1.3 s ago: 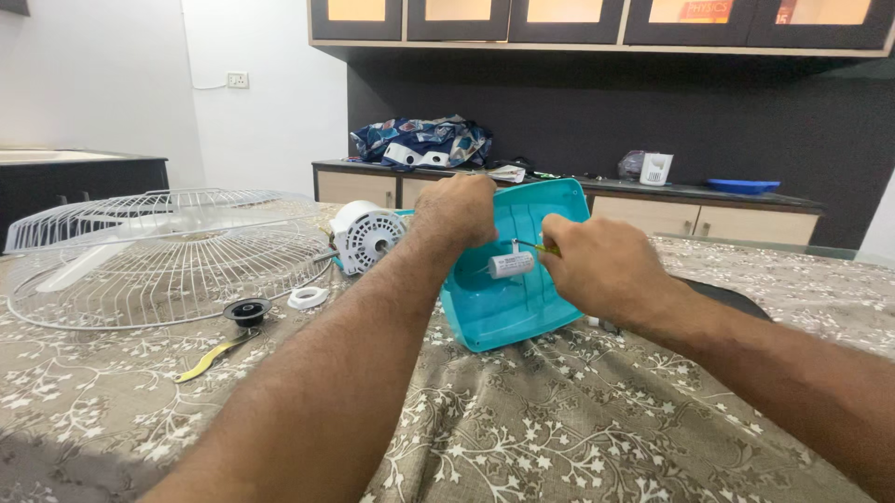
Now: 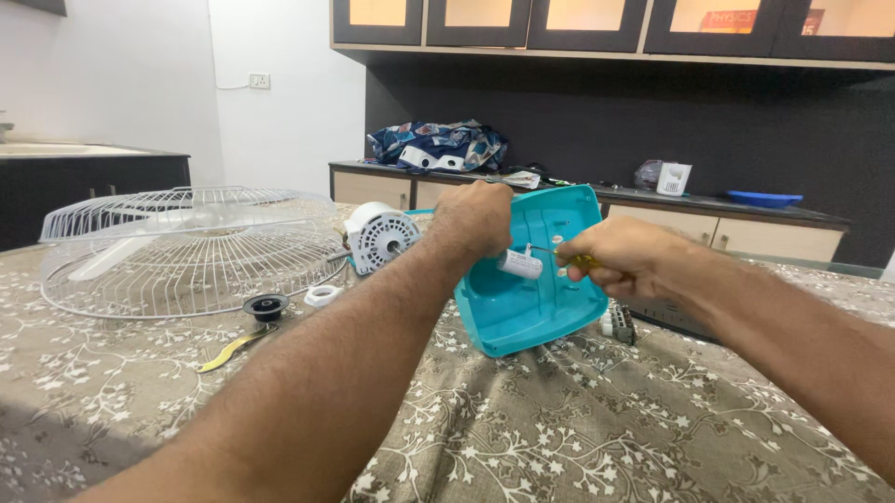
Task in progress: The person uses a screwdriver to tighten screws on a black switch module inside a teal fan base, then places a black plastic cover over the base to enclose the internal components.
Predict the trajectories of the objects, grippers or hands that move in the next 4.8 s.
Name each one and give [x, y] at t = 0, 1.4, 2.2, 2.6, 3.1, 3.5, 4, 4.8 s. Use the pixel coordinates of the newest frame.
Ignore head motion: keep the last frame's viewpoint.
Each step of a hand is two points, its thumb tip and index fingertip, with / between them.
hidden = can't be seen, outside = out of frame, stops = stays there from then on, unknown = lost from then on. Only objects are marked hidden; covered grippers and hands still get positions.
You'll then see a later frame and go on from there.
teal fan base: [531, 271] [499, 269] [504, 245] [509, 274] [506, 269] [506, 268] [501, 266] [487, 272]
yellow-handled screwdriver: [575, 258] [544, 255] [634, 305] [661, 300] [571, 256] [551, 257] [554, 271] [583, 277]
black switch module: [620, 324] [620, 324] [629, 321] [636, 304] [560, 248] [543, 248] [539, 254] [533, 266]
left hand: [496, 246]/[500, 217] [472, 245]/[466, 215] [590, 301]/[578, 297] [544, 208]/[529, 185] [510, 237]/[513, 183] [514, 236]/[514, 178] [525, 237]/[506, 184] [530, 273]/[516, 236]
right hand: [564, 252]/[562, 268] [525, 248]/[529, 264] [601, 318]/[642, 328] [635, 323]/[647, 337] [548, 270]/[570, 255] [527, 268]/[558, 262] [526, 270]/[548, 284] [549, 283]/[556, 284]

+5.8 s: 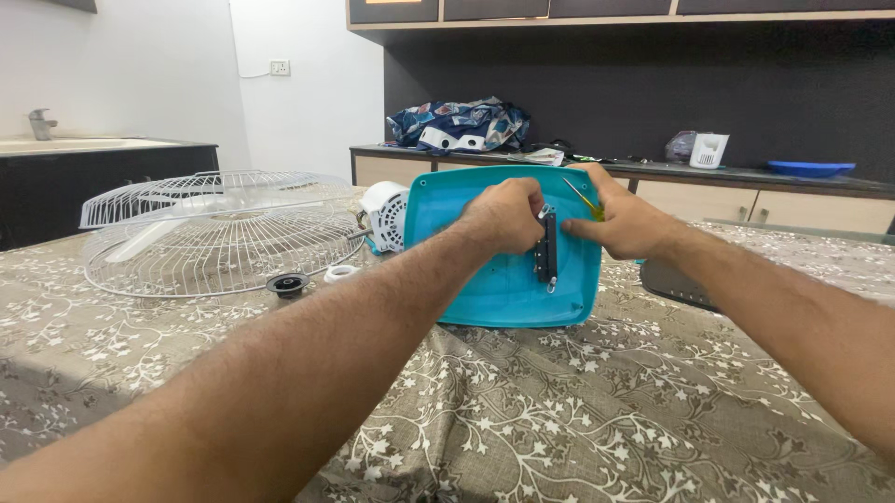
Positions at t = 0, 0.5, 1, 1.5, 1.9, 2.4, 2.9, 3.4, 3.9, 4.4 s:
yellow-handled screwdriver: [592, 207] [628, 196] [568, 239] [567, 248] [563, 245] [569, 249] [566, 251] [567, 252] [581, 251] [646, 217]
left hand: [539, 232]/[535, 215] [538, 230]/[531, 204] [539, 228]/[535, 209] [538, 226]/[535, 210] [533, 225]/[551, 197] [539, 229]/[550, 206] stops
right hand: [562, 226]/[566, 169] [593, 200]/[603, 189] [542, 254]/[559, 257] [544, 256]/[564, 257] [548, 254]/[565, 258] [551, 252]/[568, 264] [550, 255]/[566, 256] [547, 253]/[566, 268] [558, 264]/[562, 277] [605, 233]/[610, 249]

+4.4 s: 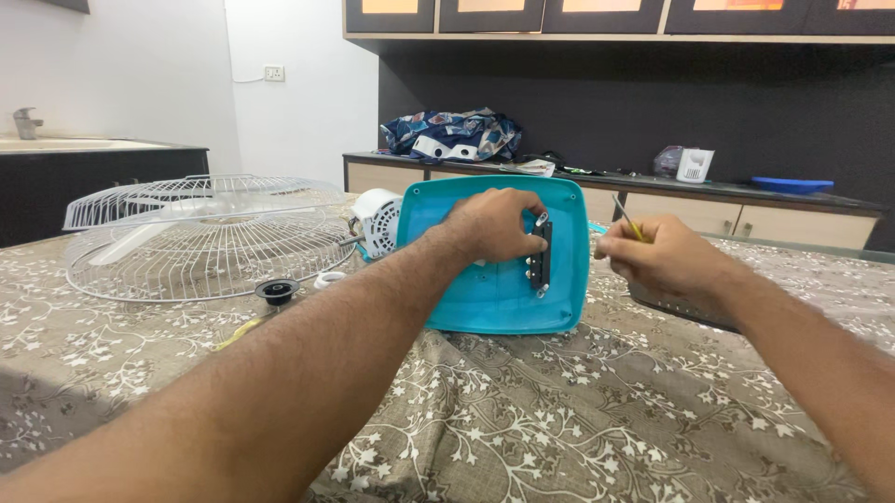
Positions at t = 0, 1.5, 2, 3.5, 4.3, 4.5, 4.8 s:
yellow-handled screwdriver: [635, 229] [620, 307] [633, 294] [663, 252] [674, 293] [647, 297] [599, 322]
right hand: [596, 244]/[600, 260] [593, 325]/[588, 329] [610, 311]/[610, 313] [648, 264]/[643, 278] [657, 305]/[667, 327] [630, 311]/[641, 330] [584, 348]/[574, 343]

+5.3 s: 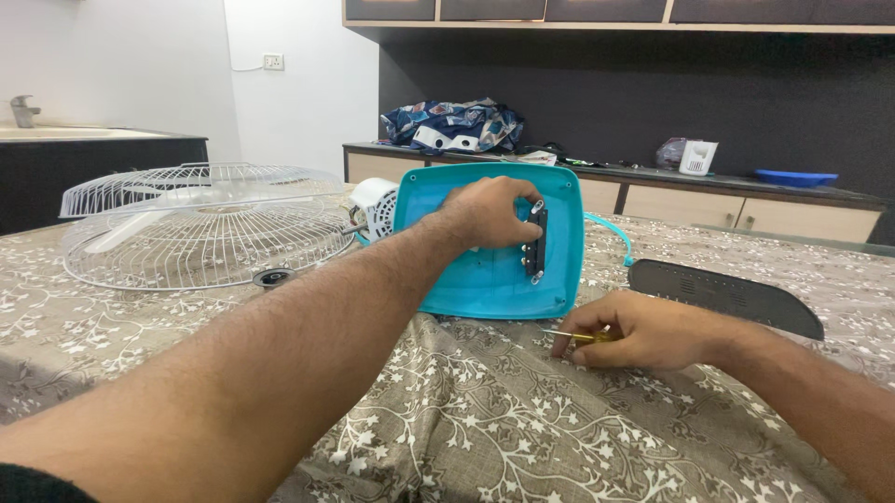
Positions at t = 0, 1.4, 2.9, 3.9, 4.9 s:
yellow-handled screwdriver: [585, 337] [666, 248] [610, 242] [562, 191] [513, 306]
small metal screw: hidden [624, 255] [574, 256] hidden [469, 309]
right hand: [579, 359]/[559, 353] [644, 256]/[629, 265] [583, 252]/[581, 265] [541, 200]/[555, 206] [501, 322]/[495, 301]

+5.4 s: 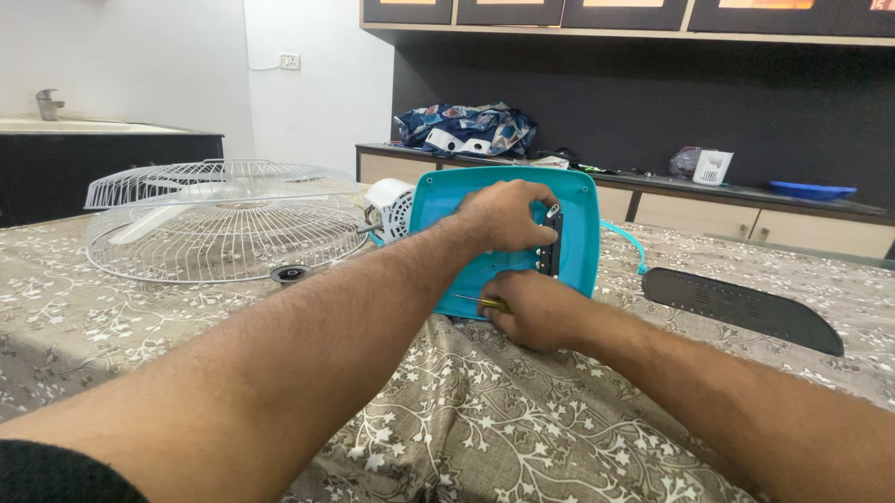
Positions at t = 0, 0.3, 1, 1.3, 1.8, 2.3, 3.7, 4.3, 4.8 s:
yellow-handled screwdriver: [489, 302] [491, 304] [505, 306] [524, 296] [551, 275] [605, 202] [573, 204] [582, 210] [583, 207]
right hand: [490, 318]/[487, 314] [498, 319]/[494, 320] [519, 328]/[511, 319] [520, 325]/[515, 314] [535, 309]/[547, 311] [595, 212]/[598, 213] [560, 218]/[565, 215] [568, 215]/[575, 212] [561, 217]/[562, 220]

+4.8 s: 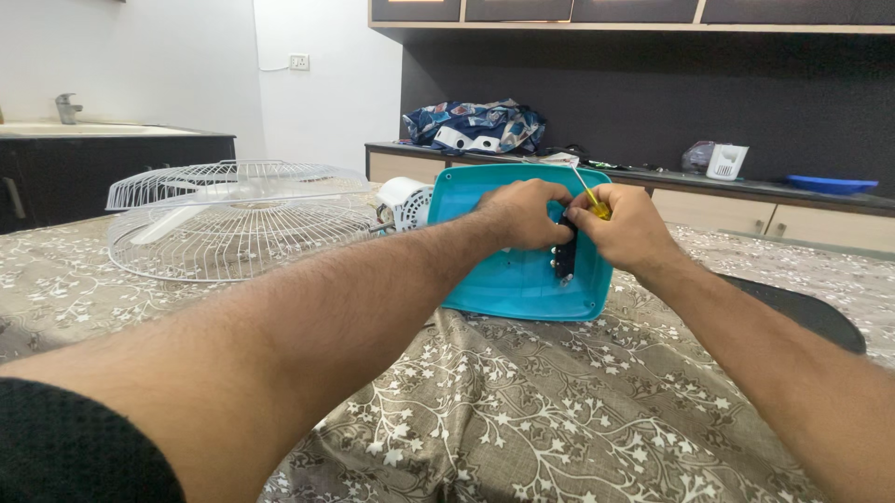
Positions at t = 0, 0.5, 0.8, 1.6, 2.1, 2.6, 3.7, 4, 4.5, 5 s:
yellow-handled screwdriver: [596, 203] [603, 200] [599, 202] [600, 193] [600, 195] [601, 197] [601, 196] [603, 194] [616, 206] [625, 221]
right hand: [573, 212]/[575, 216] [580, 207]/[584, 211] [577, 207]/[586, 210] [571, 205]/[590, 230] [574, 207]/[587, 232] [572, 208]/[588, 233] [573, 208]/[586, 230] [580, 202]/[587, 228] [621, 220]/[623, 207] [617, 231]/[621, 223]

